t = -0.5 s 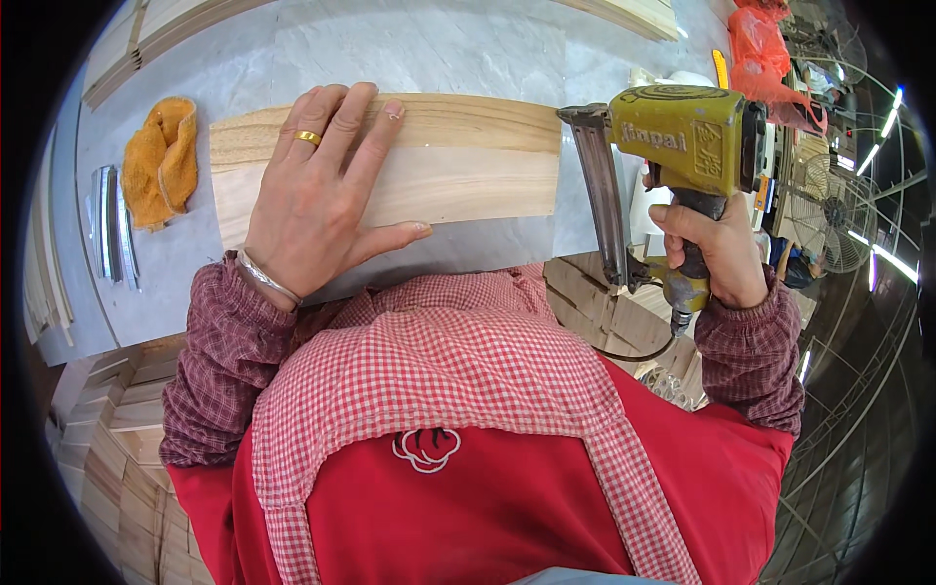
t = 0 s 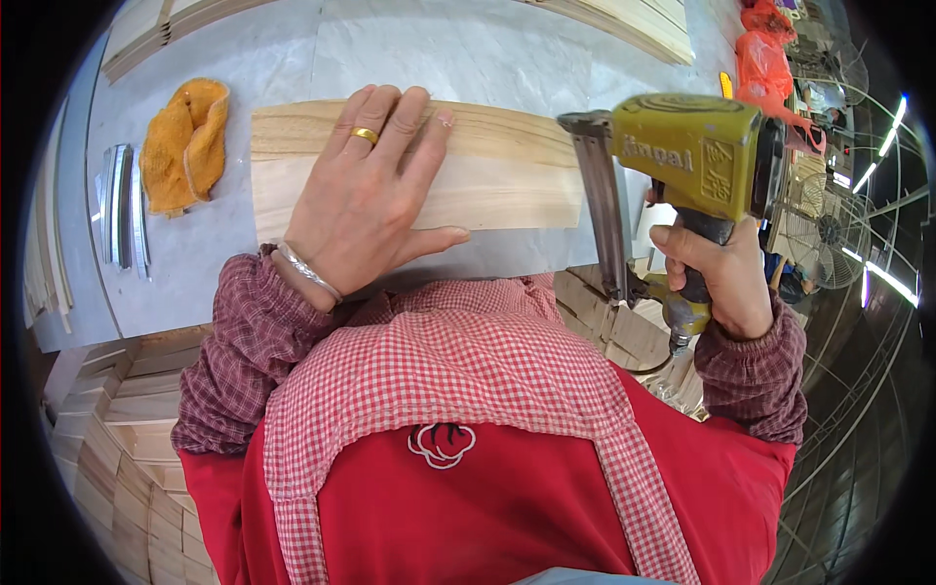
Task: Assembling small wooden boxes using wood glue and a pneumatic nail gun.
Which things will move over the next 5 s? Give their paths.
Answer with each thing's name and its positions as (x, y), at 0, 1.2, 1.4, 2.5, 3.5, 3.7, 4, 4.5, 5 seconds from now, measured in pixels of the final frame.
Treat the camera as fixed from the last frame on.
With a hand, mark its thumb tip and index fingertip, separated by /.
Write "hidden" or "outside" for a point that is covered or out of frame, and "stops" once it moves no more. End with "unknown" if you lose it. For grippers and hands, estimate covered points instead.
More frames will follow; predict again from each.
rectangular wooden box: (420, 165) (360, 217) (372, 240) (354, 282) (338, 290) (345, 292) (409, 298) (465, 287) (484, 285)
yellow-green pneumatic nail gun: (684, 178) (535, 155) (491, 157) (516, 234) (439, 306) (449, 329) (732, 294) (715, 294) (693, 269)
left hand: (459, 226)/(453, 115) (448, 267)/(431, 192) (463, 305)/(454, 237) (441, 334)/(451, 303) (435, 343)/(442, 329) (440, 343)/(448, 328) (444, 312)/(459, 290) (408, 296)/(474, 251) (394, 300)/(478, 325)
right hand: (660, 234)/(660, 207) (554, 228)/(565, 212) (545, 251)/(565, 244) (560, 333)/(543, 287) (522, 363)/(501, 314) (520, 376)/(516, 330) (696, 322)/(715, 308) (700, 299)/(706, 296) (672, 280)/(694, 278)

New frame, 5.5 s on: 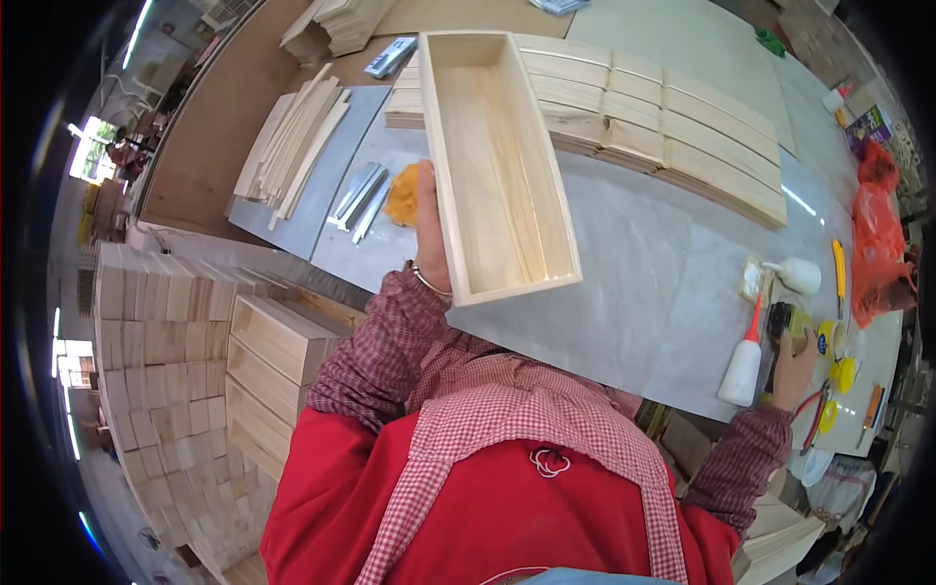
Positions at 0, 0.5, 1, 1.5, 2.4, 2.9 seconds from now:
rectangular wooden box: (494, 164) (461, 198) (308, 298) (260, 332) stops
left hand: (425, 163)/(480, 155) (411, 205)/(446, 190) (401, 359)/(387, 356) (309, 356)/(301, 356) (287, 344)/(271, 325) (435, 229)/(431, 196)
right hand: (786, 338)/(806, 328) (539, 262)/(540, 209) (382, 312)/(366, 267) (473, 308)/(467, 287) (565, 310)/(564, 293) (676, 345)/(680, 329)

